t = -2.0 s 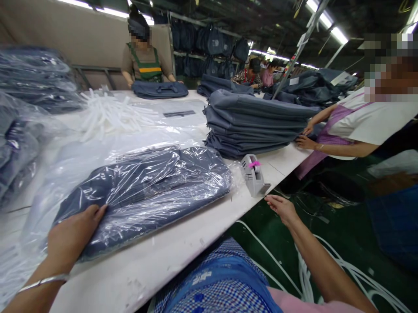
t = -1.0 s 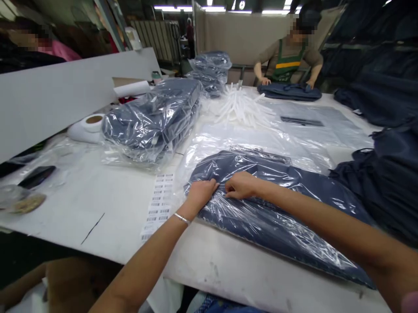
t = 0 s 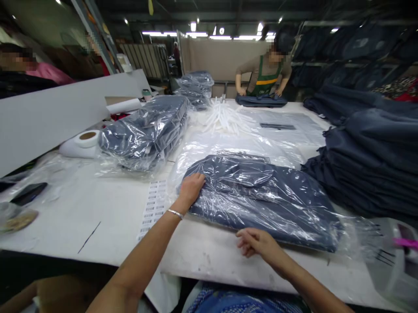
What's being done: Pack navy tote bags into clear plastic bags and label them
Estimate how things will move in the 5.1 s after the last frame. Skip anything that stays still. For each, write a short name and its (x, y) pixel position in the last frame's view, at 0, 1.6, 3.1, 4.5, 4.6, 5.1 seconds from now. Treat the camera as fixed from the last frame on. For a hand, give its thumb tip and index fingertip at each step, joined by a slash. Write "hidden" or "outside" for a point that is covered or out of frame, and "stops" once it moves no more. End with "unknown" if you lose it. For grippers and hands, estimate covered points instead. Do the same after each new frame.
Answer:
navy tote in clear plastic bag: (260, 198) (279, 200) (279, 213) stops
small white barcode label: hidden hidden hidden (100, 254) (103, 247) (219, 232)
left hand: (205, 181)/(202, 181) (222, 173)/(216, 170) (142, 247)/(144, 236) (104, 247)/(105, 246) (107, 247)/(103, 242) (207, 245)/(217, 236)
right hand: (241, 230)/(238, 237) (307, 166)/(291, 159) (154, 239)/(156, 235) (157, 235)/(166, 214) (162, 235)/(171, 212) (225, 224)/(219, 213)

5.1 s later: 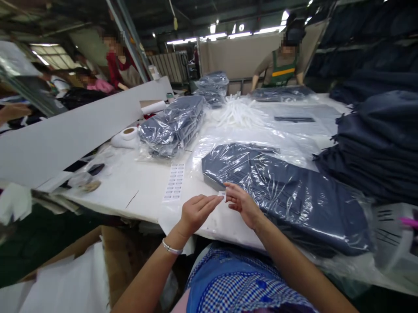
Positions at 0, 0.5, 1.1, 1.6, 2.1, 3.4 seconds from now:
small white barcode label: (222, 197) (244, 197) (260, 190) (268, 182) (267, 175) (264, 177)
left hand: (213, 205)/(220, 199) (234, 195)/(237, 185) (258, 194)/(250, 178) (263, 179)/(265, 169) (263, 172)/(266, 162) (260, 177)/(264, 169)
right hand: (226, 189)/(223, 184) (244, 193)/(243, 181) (264, 189)/(264, 181) (273, 184)/(273, 175) (271, 178)/(269, 169) (266, 179)/(266, 169)

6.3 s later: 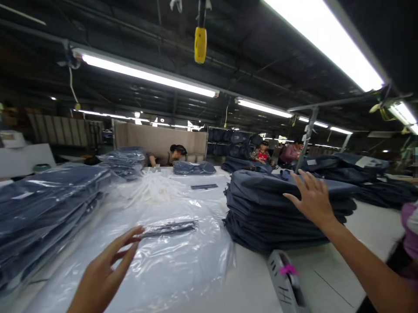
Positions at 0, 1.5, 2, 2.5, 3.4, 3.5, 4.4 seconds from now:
navy tote bag with handles: (287, 184) (259, 224) outside outside outside outside outside
left hand: (140, 248)/(133, 233) (201, 294)/(243, 280) unknown
right hand: (287, 191)/(293, 174) (308, 251)/(294, 233) unknown

